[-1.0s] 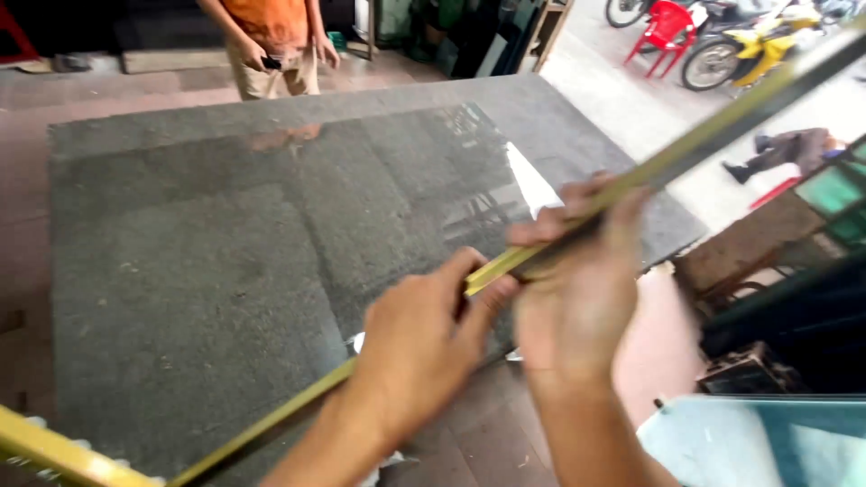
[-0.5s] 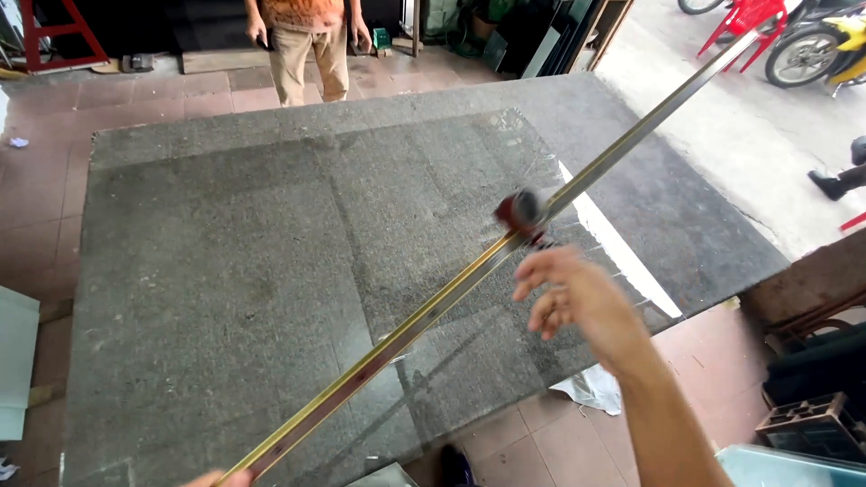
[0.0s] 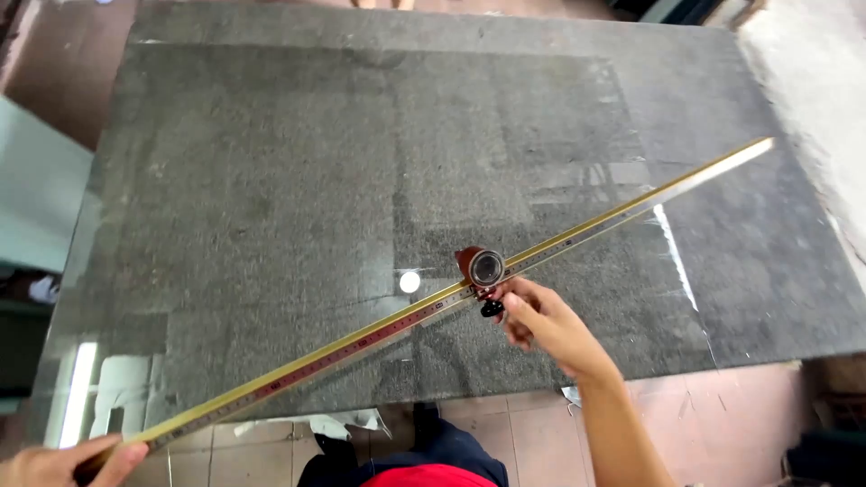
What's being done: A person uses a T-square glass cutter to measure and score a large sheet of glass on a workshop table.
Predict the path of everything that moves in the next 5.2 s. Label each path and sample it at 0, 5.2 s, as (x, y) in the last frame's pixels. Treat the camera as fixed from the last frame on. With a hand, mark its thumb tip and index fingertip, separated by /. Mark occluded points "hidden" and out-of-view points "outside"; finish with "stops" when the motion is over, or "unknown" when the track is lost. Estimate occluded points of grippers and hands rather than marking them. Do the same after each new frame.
gold T-square glass cutter with red cutting head: (379, 333) (370, 197)
right hand: (504, 298)/(492, 305) (366, 152)/(363, 164)

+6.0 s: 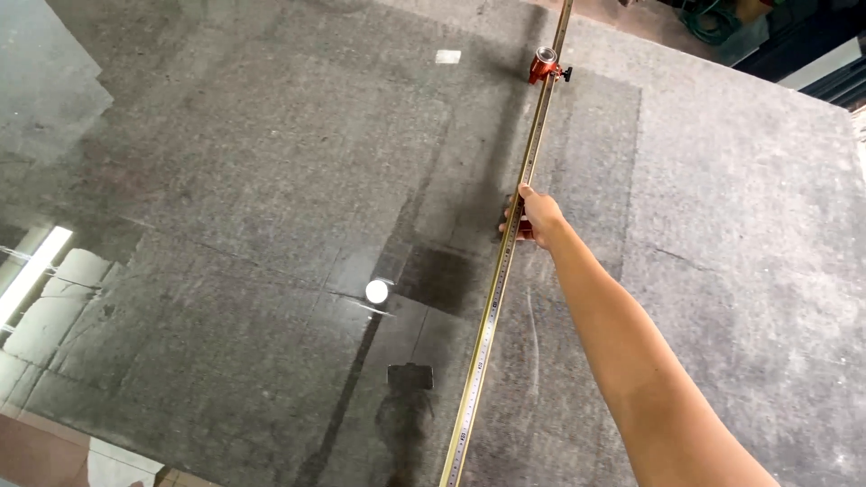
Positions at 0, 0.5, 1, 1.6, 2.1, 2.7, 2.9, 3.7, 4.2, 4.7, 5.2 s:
gold T-square glass cutter with red cutting head: (509, 250) (636, 284) (686, 382) outside outside outside outside outside outside outside outside
right hand: (525, 185)/(513, 200) (652, 228)/(639, 243) (700, 369)/(666, 381) outside outside outside outside outside outside outside outside

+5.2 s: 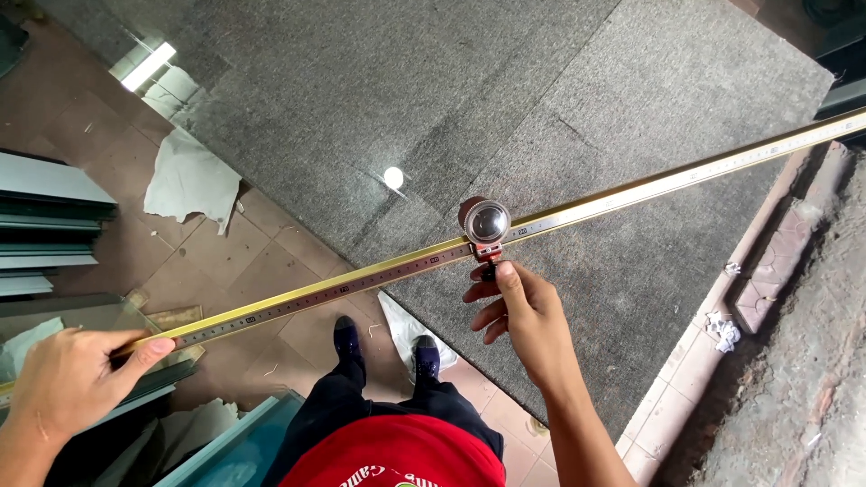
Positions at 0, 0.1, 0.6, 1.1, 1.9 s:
gold T-square glass cutter with red cutting head: (388, 272) (384, 270) (362, 283) (364, 266) (207, 68)
left hand: (166, 347)/(152, 346) (163, 348)/(148, 348) (148, 346)/(135, 354) (208, 300)/(160, 328) outside
right hand: (501, 266)/(474, 281) (493, 265)/(471, 287) (435, 280)/(456, 300) (444, 293)/(446, 302) (325, 58)/(329, 75)

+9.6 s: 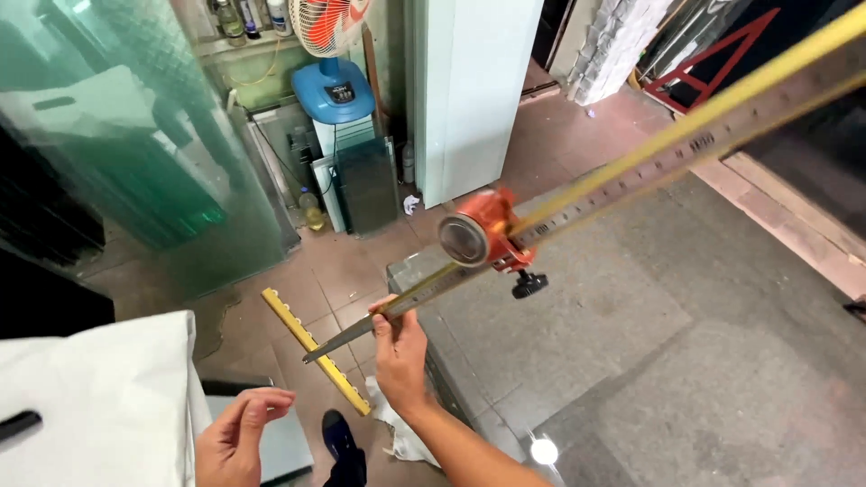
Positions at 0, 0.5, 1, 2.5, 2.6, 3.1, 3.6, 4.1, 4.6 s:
gold T-square glass cutter with red cutting head: (430, 287) (414, 153) (479, 160) (586, 110) (592, 111) (625, 161) (681, 115) (735, 52) (736, 28)
left hand: (258, 396)/(289, 407) (300, 229)/(289, 202) (377, 167)/(391, 150) (560, 89)/(556, 79) (567, 85)/(563, 81) (604, 85)/(602, 82) (641, 78)/(645, 81) (659, 72)/(667, 74) (680, 45)/(686, 57)
right hand: (378, 315)/(372, 311) (336, 122)/(336, 127) (449, 111)/(454, 115) (602, 141)/(576, 160) (600, 144)/(575, 162) (622, 257)/(629, 270) (714, 171)/(739, 177) (708, 67)/(732, 85) (684, 43)/(708, 54)

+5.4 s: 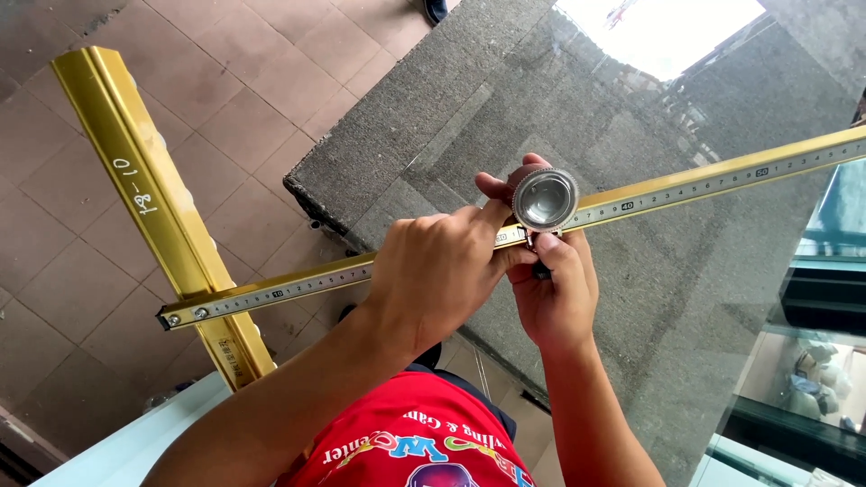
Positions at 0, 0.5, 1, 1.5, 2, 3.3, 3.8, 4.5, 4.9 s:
gold T-square glass cutter with red cutting head: (724, 176) (699, 188) (683, 192) (667, 217) (662, 240) (609, 205) (517, 192) (526, 134) (482, 99)
left hand: (534, 249)/(500, 206) (519, 257)/(475, 234) (502, 262)/(476, 228) (467, 268)/(457, 246) (458, 279)/(451, 263) (413, 339)/(390, 325) (418, 309)/(394, 303) (420, 302)/(412, 305) (377, 265)/(346, 278)
right hand: (539, 237)/(526, 165) (526, 265)/(516, 268) (538, 257)/(485, 282) (513, 266)/(475, 311) (447, 279)/(470, 321) (609, 207)/(598, 198) (557, 148)/(549, 144) (522, 154)/(518, 148) (480, 122)/(474, 120)

